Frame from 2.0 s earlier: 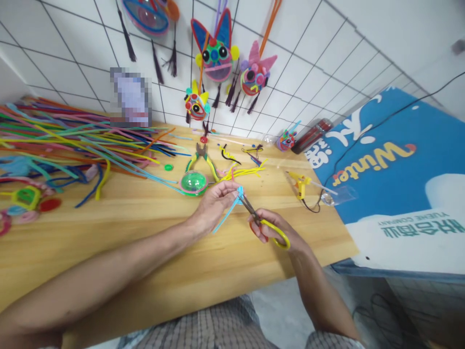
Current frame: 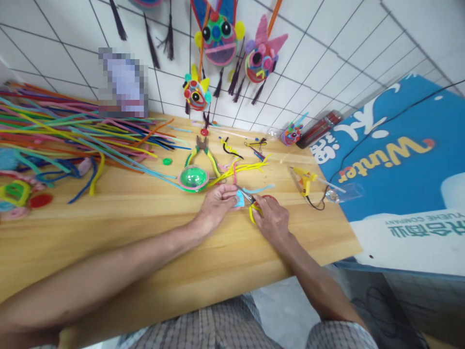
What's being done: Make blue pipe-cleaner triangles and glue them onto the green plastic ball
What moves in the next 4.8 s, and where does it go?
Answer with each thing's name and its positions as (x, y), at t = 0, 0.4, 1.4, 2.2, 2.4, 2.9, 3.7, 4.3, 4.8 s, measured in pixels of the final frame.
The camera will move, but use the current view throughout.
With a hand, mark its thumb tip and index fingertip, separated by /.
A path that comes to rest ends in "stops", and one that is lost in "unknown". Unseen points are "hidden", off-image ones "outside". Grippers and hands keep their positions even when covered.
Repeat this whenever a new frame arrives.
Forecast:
scissors with red and yellow handles: (254, 202) (260, 202) (267, 188) stops
blue pipe-cleaner triangle: (240, 200) (240, 198) (242, 199) (240, 212) (241, 212) (244, 209) (191, 218) (184, 218) (184, 218)
short blue pipe-cleaner piece: (262, 189) (233, 225) (246, 219) (233, 223) (230, 223) (230, 223) (231, 214) (232, 208) (259, 181)
left hand: (246, 197)/(238, 191) (245, 197)/(239, 190) (243, 191)/(241, 194) (242, 192)/(240, 194) (235, 188)/(235, 191) (239, 192)/(238, 197) (191, 222)/(191, 224) (181, 212)/(183, 217) (181, 216)/(188, 214)
right hand: (255, 205)/(251, 197) (259, 207)/(259, 196) (247, 199)/(246, 199) (241, 201)/(241, 198) (243, 200)/(241, 197) (238, 214)/(238, 207) (189, 215)/(197, 216) (235, 214)/(237, 218) (184, 218)/(193, 220)

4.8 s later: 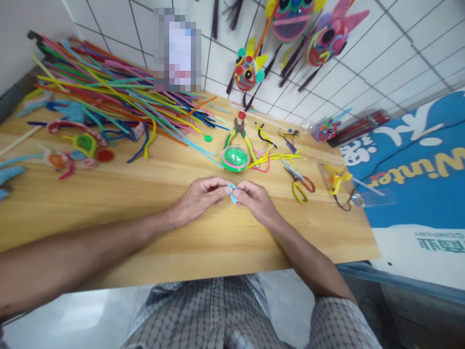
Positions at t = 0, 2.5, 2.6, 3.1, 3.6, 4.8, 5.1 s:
blue pipe-cleaner triangle: (232, 193) hidden hidden hidden hidden (194, 173) (194, 173)
long light-blue pipe cleaner: hidden hidden hidden hidden hidden (199, 143) (203, 109)
left hand: (233, 189)/(234, 190) (223, 211)/(218, 180) (222, 205)/(218, 177) (218, 198)/(210, 169) (216, 195)/(208, 166) (195, 141)/(196, 141) (195, 114)/(196, 114)
right hand: (234, 192)/(237, 197) (330, 217)/(327, 203) (311, 188)/(307, 180) (304, 174)/(299, 171) (278, 181)/(275, 175) (322, 176)/(309, 179) (315, 175)/(303, 180)

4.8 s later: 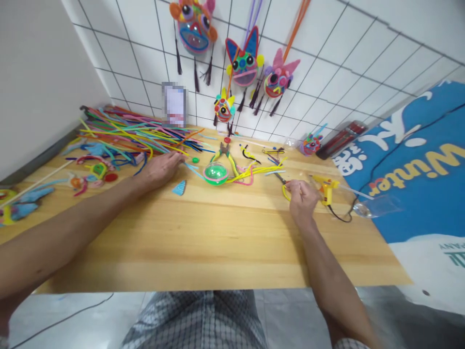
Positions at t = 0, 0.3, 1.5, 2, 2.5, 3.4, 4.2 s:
long light-blue pipe cleaner: (186, 164) (186, 137) (290, 129) (344, 154) (299, 209) (265, 224) (236, 195)
left hand: (181, 162)/(184, 162) (178, 141)/(181, 142) (264, 118)/(258, 130) unknown
right hand: (295, 182)/(286, 187) (288, 182)/(281, 188) (276, 149)/(279, 128) (391, 153)/(378, 160) (314, 225)/(310, 227) unknown

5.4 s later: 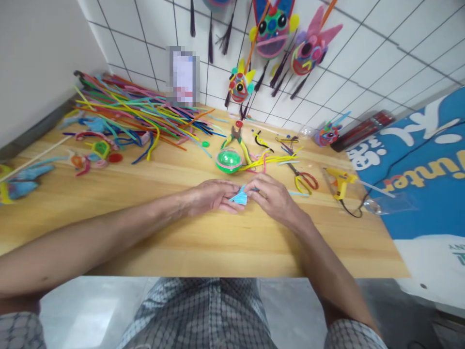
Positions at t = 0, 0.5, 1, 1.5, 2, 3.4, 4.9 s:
blue pipe-cleaner triangle: (240, 198) (235, 195) (233, 199) (232, 204) (231, 206) (234, 193) (232, 187)
long light-blue pipe cleaner: (270, 191) (263, 191) (261, 188) (262, 191) (262, 194) (256, 204) (250, 218)
left hand: (243, 189)/(244, 192) (241, 190)/(241, 195) (241, 192)/(243, 198) (238, 203)/(241, 204) (239, 208)/(241, 208) (237, 195)/(241, 201) (239, 191)/(243, 190)
right hand: (249, 190)/(245, 193) (249, 191)/(241, 195) (248, 192)/(241, 196) (243, 196)/(237, 200) (240, 199)/(235, 201) (242, 190)/(240, 192) (236, 198)/(231, 182)

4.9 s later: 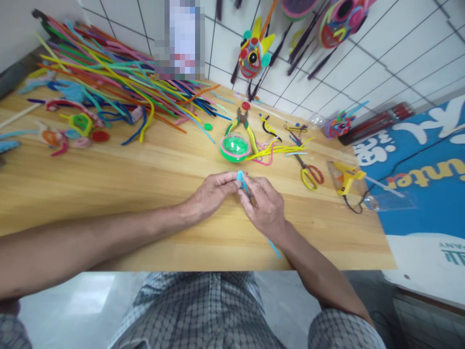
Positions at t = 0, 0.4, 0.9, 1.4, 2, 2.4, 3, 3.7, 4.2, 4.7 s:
blue pipe-cleaner triangle: (240, 179) (241, 180) (242, 184) (244, 185) (244, 181) (243, 180) (243, 177) (248, 175) stops
long light-blue pipe cleaner: (258, 214) (260, 216) (263, 221) (267, 222) (258, 189) (256, 193) (259, 184) (269, 176) stops
left hand: (249, 184)/(250, 183) (248, 184)/(249, 187) (251, 185)/(247, 189) (248, 180)/(247, 187) (246, 173)/(244, 180) (246, 175)/(245, 179) (243, 170)/(242, 172) (246, 178)/(246, 171) (244, 184)/(248, 171) (245, 184)/(248, 171)
right hand: (242, 191)/(239, 174) (244, 191)/(238, 173) (245, 193)/(238, 177) (252, 190)/(242, 175) (256, 186)/(250, 183) (249, 188)/(246, 183) (247, 188)/(248, 187) (255, 183)/(253, 183) stops

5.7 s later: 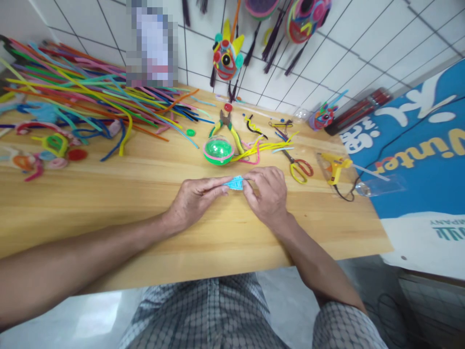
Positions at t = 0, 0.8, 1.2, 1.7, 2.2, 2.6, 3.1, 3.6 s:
long light-blue pipe cleaner: (254, 181) (257, 192) (257, 192) (256, 182) (255, 206) (253, 208) (248, 213) (250, 215)
left hand: (229, 191)/(234, 179) (226, 197)/(242, 188) (227, 198)/(243, 189) (227, 193)/(238, 183) (227, 188)/(233, 176) stops

